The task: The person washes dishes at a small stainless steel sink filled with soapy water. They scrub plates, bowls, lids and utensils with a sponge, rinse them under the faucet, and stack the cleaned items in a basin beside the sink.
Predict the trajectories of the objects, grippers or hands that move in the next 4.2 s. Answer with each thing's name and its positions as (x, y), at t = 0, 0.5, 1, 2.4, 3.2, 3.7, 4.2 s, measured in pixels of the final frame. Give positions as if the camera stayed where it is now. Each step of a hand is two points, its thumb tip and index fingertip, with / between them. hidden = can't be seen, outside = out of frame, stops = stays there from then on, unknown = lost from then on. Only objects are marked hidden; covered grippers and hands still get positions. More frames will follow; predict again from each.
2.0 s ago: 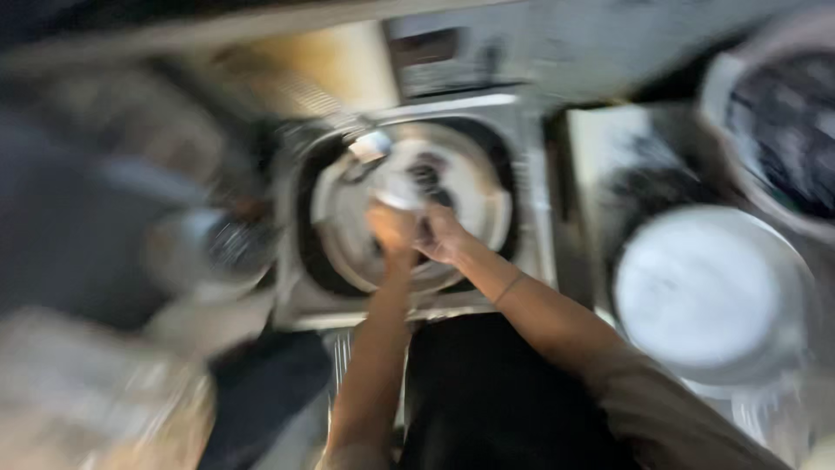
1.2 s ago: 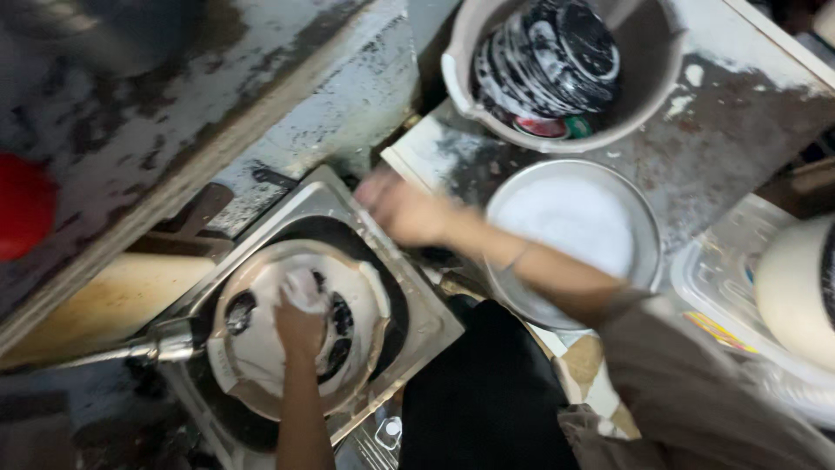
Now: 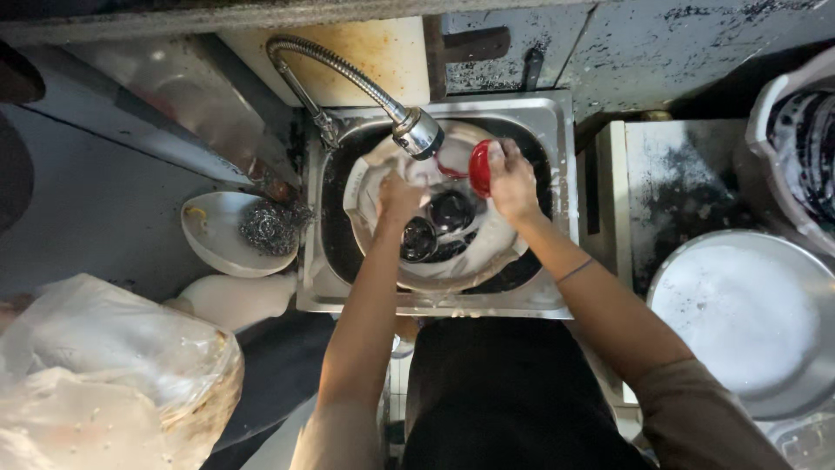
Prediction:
soapy white sponge cloth: (415, 174) (446, 178) (415, 183) (418, 221) (404, 176) (393, 169) (434, 178)
small red and black sauce dish: (484, 168) (452, 177) (444, 198) (806, 204) hidden hidden hidden
small red and black sauce dish: hidden hidden hidden hidden (446, 200) (445, 179) (443, 186)
left hand: (436, 173)/(400, 155) (443, 193)/(435, 171) (437, 182)/(423, 174) (427, 227)/(420, 202) (433, 194)/(402, 159) (418, 183)/(391, 158) (427, 194)/(428, 173)
right hand: (485, 147)/(492, 143) (451, 156)/(438, 168) (444, 165)/(415, 172) (441, 192)/(436, 164) (442, 191)/(455, 170) (451, 168)/(455, 159) (449, 161)/(438, 169)

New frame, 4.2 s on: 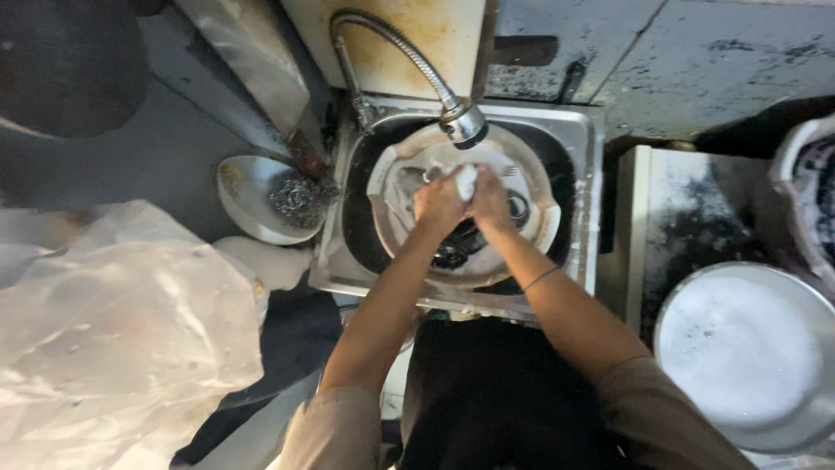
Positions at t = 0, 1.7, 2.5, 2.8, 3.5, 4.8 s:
soapy white sponge cloth: (465, 181) (446, 188) (474, 171) (428, 168) (457, 192) (587, 240)
small red and black sauce dish: (472, 191) (822, 239) (822, 239) hidden hidden hidden
small red and black sauce dish: hidden hidden (492, 176) (460, 173) (470, 194) (801, 215)
left hand: (455, 196)/(459, 176) (455, 193)/(444, 191) (473, 169)/(458, 156) (444, 161)/(424, 149) (472, 201)/(480, 186) (597, 249)/(592, 235)
right hand: (483, 166)/(471, 172) (579, 183)/(578, 153) (485, 174)/(485, 173) (462, 171)/(464, 171) (478, 161)/(460, 172) (795, 234)/(810, 224)

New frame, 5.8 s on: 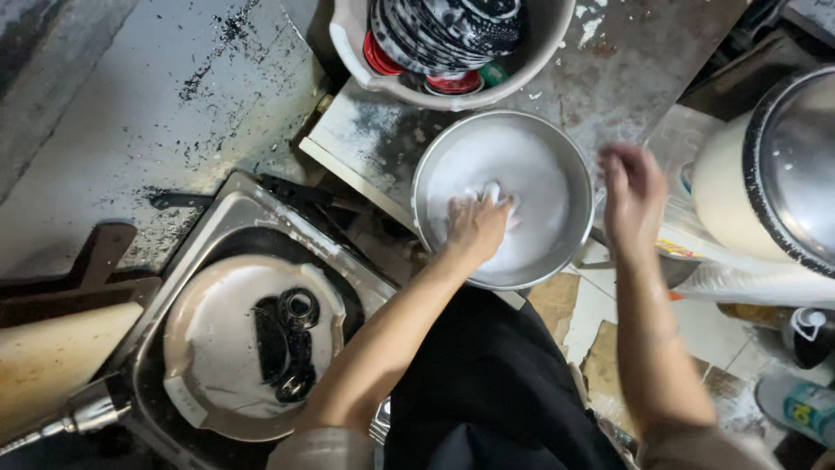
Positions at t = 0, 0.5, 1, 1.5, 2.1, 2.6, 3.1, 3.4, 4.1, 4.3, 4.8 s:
soapy white sponge cloth: (491, 202) (480, 194) (248, 320) (246, 292) (230, 336) (215, 339) (216, 368) (279, 369) (271, 334) (241, 327) (209, 344)
small red and black sauce dish: (299, 308) (299, 308) (293, 304) (269, 286) (264, 329) (252, 354) (447, 62) hidden hidden hidden hidden
small red and black sauce dish: (295, 384) (295, 384) (295, 384) (295, 384) (295, 384) (295, 384) (295, 384) (292, 368) (286, 335) (286, 317) (259, 307)
left hand: (514, 226)/(509, 199) (496, 197)/(482, 168) (258, 302)/(246, 299) (260, 299)/(221, 293) (234, 335)/(219, 333) (222, 330)/(214, 327) (233, 360)/(222, 348) (303, 364)/(279, 361) (278, 326)/(273, 309) (268, 318)/(233, 325) (236, 325)/(199, 337)
right hand: (610, 159)/(607, 151) (604, 208)/(615, 187) (318, 312)/(274, 292) (253, 268)/(249, 284) (222, 318)/(223, 331) (221, 348)/(205, 356) (443, 59)/(423, 39) (305, 331)/(285, 311) (297, 354)/(269, 322) (292, 336)/(273, 311) (244, 278)/(244, 291)

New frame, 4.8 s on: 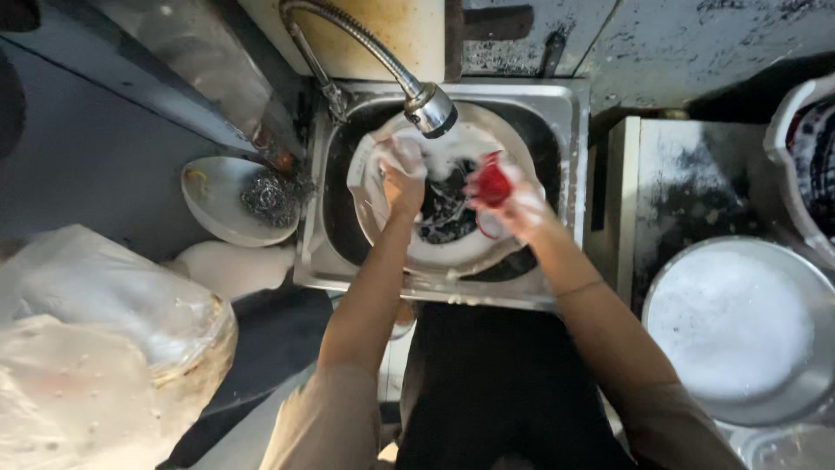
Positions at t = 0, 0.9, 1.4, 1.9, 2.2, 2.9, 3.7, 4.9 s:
soapy white sponge cloth: (402, 157) (397, 167) (445, 189) (439, 185) (462, 203) (424, 176) (458, 172) (405, 184)
small red and black sauce dish: (491, 183) (432, 183) (472, 197) outside (782, 177) hidden hidden hidden
small red and black sauce dish: (492, 223) (492, 223) (492, 223) (492, 223) (492, 223) (460, 240) (468, 188) (718, 170)
left hand: (431, 168)/(402, 145) (418, 178)/(403, 156) (442, 177)/(432, 167) (454, 180)/(454, 171) (476, 214)/(467, 188) (442, 187)/(411, 159) (460, 187)/(454, 164) (416, 187)/(414, 173)
right hand: (509, 155)/(486, 160) (434, 155)/(422, 157) (441, 167)/(419, 164) (802, 206)/(802, 174) (732, 201)/(744, 177) (471, 226)/(475, 211) (471, 156)/(461, 159) (672, 198)/(675, 177)

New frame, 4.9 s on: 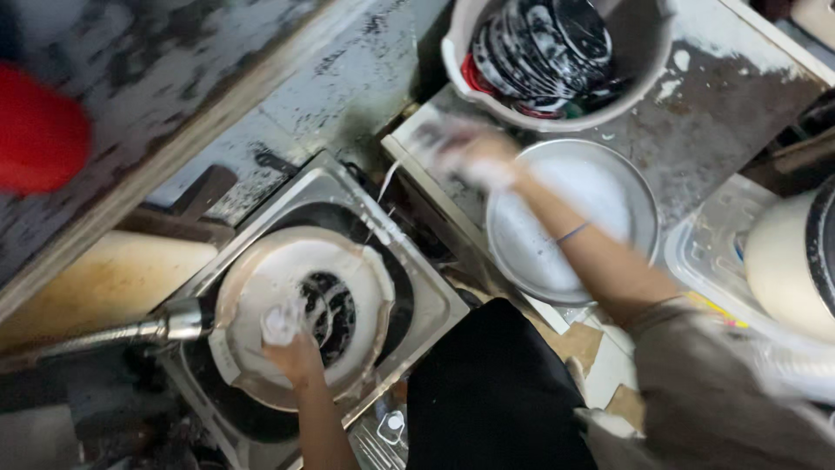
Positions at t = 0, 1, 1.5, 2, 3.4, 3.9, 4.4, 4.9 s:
soapy white sponge cloth: (280, 324) (303, 318) (275, 323) (298, 268) (300, 359) (292, 299) (339, 282) (304, 265)
red and black plate: (326, 317) (326, 317) (301, 310) (318, 303) (276, 327) (312, 292) (294, 291) (301, 310)
left hand: (291, 318)/(280, 309) (322, 315)/(283, 323) (276, 309)/(257, 313) (318, 265)/(298, 262) (323, 369)/(300, 339) (291, 269)/(284, 265) (307, 272)/(298, 262) (300, 271)/(289, 260)
right hand: (437, 179)/(428, 161) (321, 276)/(335, 262) (309, 293)/(319, 275) (340, 312)/(334, 303) (311, 256)/(294, 277) (327, 245)/(323, 249) (318, 243)/(310, 250) (318, 243)/(311, 245)

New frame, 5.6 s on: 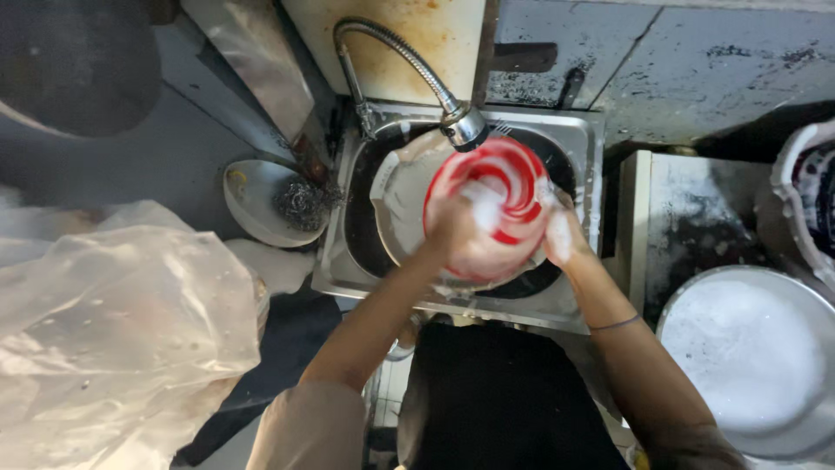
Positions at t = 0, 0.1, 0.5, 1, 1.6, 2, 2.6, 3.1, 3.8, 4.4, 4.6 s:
soapy white sponge cloth: (483, 206) (461, 174) (457, 176) (465, 231) (445, 209) (424, 202) (423, 188) (419, 156) (495, 187) (420, 188) (473, 217)
red and black plate: (487, 209) (473, 219) (481, 211) outside outside hidden hidden hidden hidden hidden hidden
red and black plate: hidden hidden hidden (516, 226) (516, 226) (480, 219) (462, 201) (463, 189) (473, 186) (441, 181) (469, 175)
left hand: (481, 194)/(485, 176) (479, 185)/(480, 166) (464, 193)/(469, 174) (474, 238)/(477, 224) (442, 217)/(435, 200) (434, 194)/(416, 179) (440, 187)/(419, 172) (433, 171)/(418, 157) (475, 186)/(462, 161) (444, 195)/(440, 185) (474, 214)/(471, 195)
right hand: (533, 187)/(520, 188) (528, 189)/(517, 194) (535, 193)/(525, 198) outside (479, 208)/(495, 181) (469, 186)/(487, 167) (468, 197)/(483, 186) (494, 212)/(488, 200) (516, 172)/(502, 167) (493, 177)/(472, 179) (502, 173)/(483, 180)

